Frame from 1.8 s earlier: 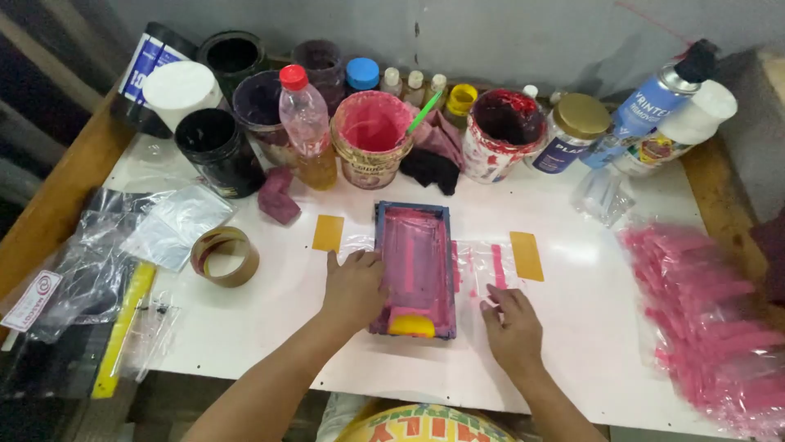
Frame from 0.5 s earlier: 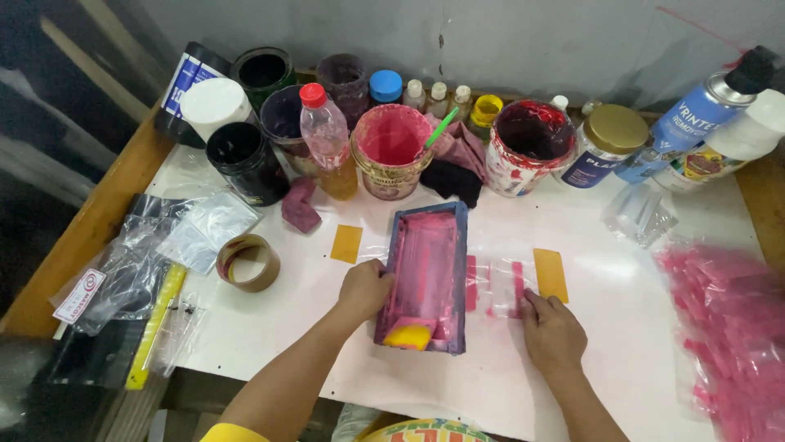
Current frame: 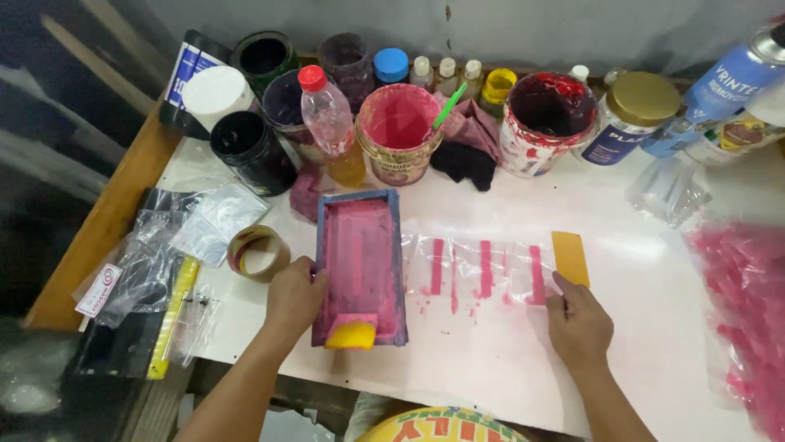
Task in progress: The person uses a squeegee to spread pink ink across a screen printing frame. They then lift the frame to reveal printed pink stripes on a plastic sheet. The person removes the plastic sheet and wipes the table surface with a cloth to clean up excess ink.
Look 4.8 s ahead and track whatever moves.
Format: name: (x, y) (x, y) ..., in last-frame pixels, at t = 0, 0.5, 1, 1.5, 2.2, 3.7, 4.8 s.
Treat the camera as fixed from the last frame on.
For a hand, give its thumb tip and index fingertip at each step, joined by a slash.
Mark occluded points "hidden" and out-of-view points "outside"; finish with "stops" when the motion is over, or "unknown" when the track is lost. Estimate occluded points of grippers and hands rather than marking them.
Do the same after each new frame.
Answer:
blue screen printing frame with pink ink: (359, 269) (386, 261) (368, 256) (360, 258) (393, 261) stops
yellow squeegee: (352, 333) (375, 321) (359, 318) (353, 319) (384, 318) stops
left hand: (320, 271)/(316, 280) (348, 259)/(343, 264) (327, 256)/(323, 262) (322, 258)/(318, 266) (359, 255)/(356, 263) (365, 257)/(358, 258) (359, 259)/(355, 261)

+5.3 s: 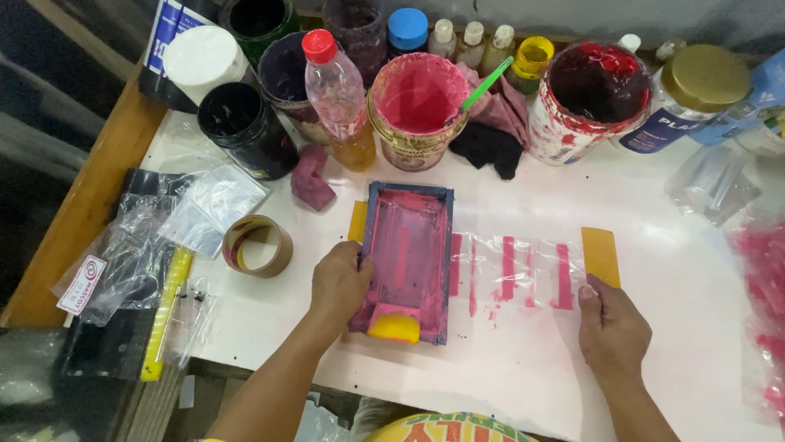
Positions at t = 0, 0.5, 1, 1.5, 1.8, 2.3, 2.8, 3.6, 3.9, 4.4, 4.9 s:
yellow squeegee: (394, 325) (394, 325) (394, 325) (394, 325) (394, 325) (394, 325) (394, 325) (396, 334) (398, 320) (414, 262) (405, 199)
left hand: (370, 257)/(365, 258) (371, 256)/(366, 259) (348, 296)/(338, 272) (352, 302)/(351, 275) (355, 300)/(350, 276) (351, 297)/(350, 275) (348, 294)/(344, 271) (358, 310)/(354, 283) (368, 304)/(375, 277) (376, 315)/(372, 275) (386, 335)/(374, 275)
right hand: (591, 291)/(588, 281) (593, 291)/(589, 280) (598, 294)/(595, 281) (603, 293)/(600, 283) (601, 290)/(597, 279) (589, 293)/(590, 277) outside (407, 364)/(402, 330) (408, 333)/(409, 327) (422, 273)/(426, 276) (422, 205)/(414, 199)

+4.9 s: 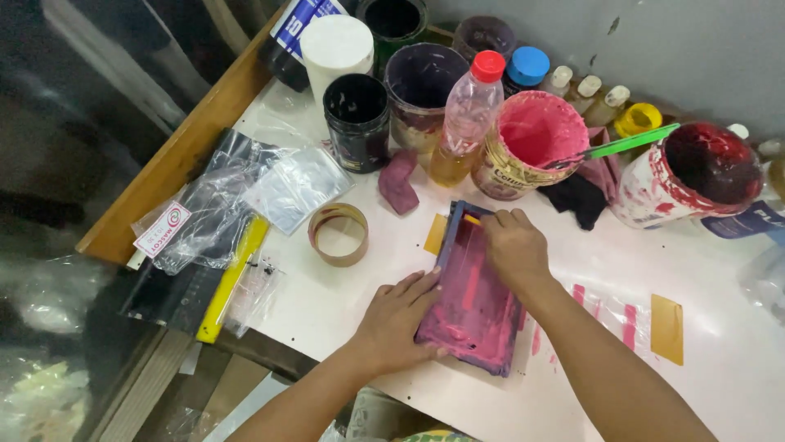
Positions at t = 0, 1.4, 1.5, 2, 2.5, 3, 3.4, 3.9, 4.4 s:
yellow squeegee: (473, 222) (444, 320) (449, 314) (444, 305) (444, 331) (470, 338) (480, 302) (493, 225) (496, 231)
left hand: (450, 352)/(440, 290) (439, 357)/(431, 268) (439, 357)/(432, 269) (437, 356)/(430, 270) (433, 355)/(438, 279) (436, 357)/(439, 287) stops
right hand: (494, 233)/(488, 225) (458, 334)/(459, 334) (462, 329)/(462, 334) (457, 314)/(458, 316) (450, 334)/(456, 336) (480, 337)/(493, 344) (494, 303)/(496, 306) (499, 243)/(508, 244) (503, 251)/(509, 249)

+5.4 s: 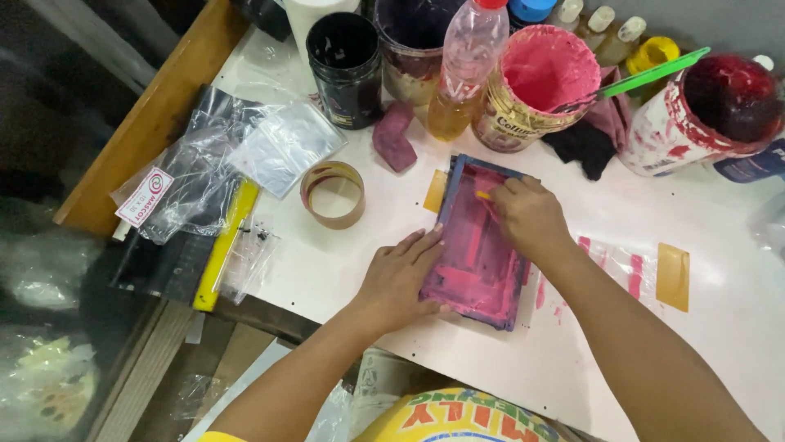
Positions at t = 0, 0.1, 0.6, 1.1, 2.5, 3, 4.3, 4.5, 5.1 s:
yellow squeegee: (485, 194) (481, 211) (508, 195) (496, 183) (505, 203) (497, 182) (459, 297) (479, 254) (495, 182)
right hand: (494, 199)/(493, 200) (493, 218)/(492, 220) (511, 214)/(513, 209) (498, 202)/(507, 202) (508, 221)/(508, 215) (497, 200)/(507, 195) (472, 302)/(472, 304) (486, 275)/(481, 266) (500, 200)/(505, 195)

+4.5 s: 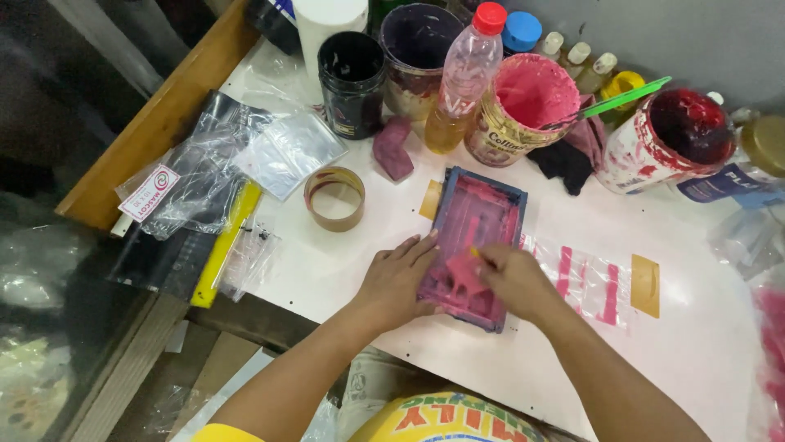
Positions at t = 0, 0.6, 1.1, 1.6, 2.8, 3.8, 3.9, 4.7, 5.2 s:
yellow squeegee: (470, 259) (484, 193) (480, 186) (463, 233) (480, 192) (475, 194) (475, 195) (478, 246) (486, 195)
right hand: (476, 279)/(471, 271) (489, 210)/(493, 206) (494, 194)/(489, 194) (476, 234)/(469, 235) (484, 206)/(488, 200) (489, 199)/(483, 200) (486, 200)/(482, 202) (484, 255)/(481, 253) (487, 205)/(495, 207)

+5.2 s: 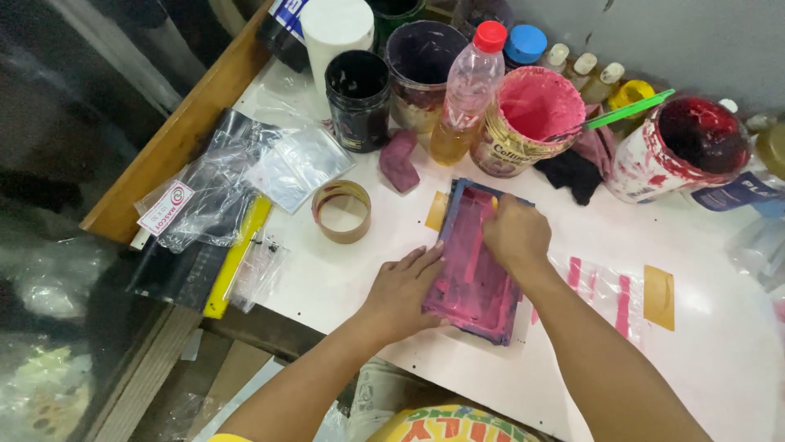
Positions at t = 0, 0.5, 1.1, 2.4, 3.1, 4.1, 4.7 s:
yellow squeegee: (493, 205) (490, 209) (466, 216) (499, 199) (482, 201) (484, 315) (499, 208)
right hand: (494, 215)/(503, 217) (493, 224)/(500, 220) (476, 219)/(471, 218) (502, 209)/(508, 211) (500, 212)/(496, 207) (494, 305)/(495, 311) (501, 224)/(509, 220)

